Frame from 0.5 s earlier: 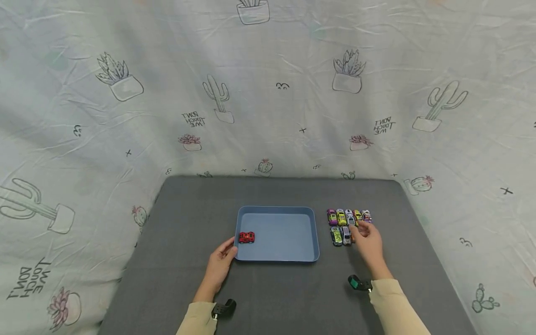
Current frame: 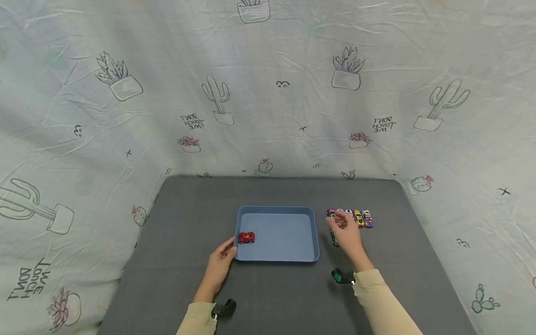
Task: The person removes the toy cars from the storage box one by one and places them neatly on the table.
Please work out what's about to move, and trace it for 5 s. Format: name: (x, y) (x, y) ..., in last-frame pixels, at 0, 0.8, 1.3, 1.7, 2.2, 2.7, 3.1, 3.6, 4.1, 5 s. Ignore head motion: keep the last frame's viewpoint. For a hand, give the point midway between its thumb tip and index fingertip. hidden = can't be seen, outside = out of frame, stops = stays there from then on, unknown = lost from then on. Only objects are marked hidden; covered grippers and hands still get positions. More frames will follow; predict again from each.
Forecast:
red toy car: (247, 237) (247, 237) (247, 237) (247, 237) (247, 237) (247, 238) (247, 239) (255, 238) (272, 228) (319, 213)
right hand: (330, 217) (293, 222) (270, 231) (255, 235) (247, 234) (243, 239) (244, 242) (251, 242) (269, 232) (316, 215)

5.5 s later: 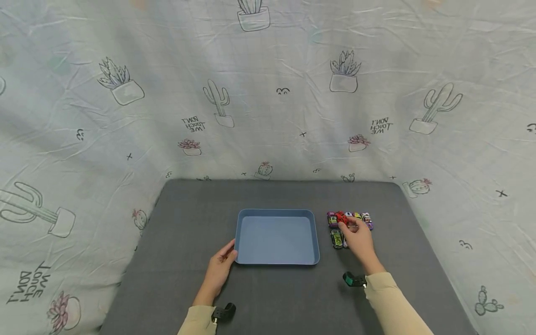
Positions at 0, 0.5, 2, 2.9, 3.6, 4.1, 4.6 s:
red toy car: (344, 219) hidden (365, 233) stops

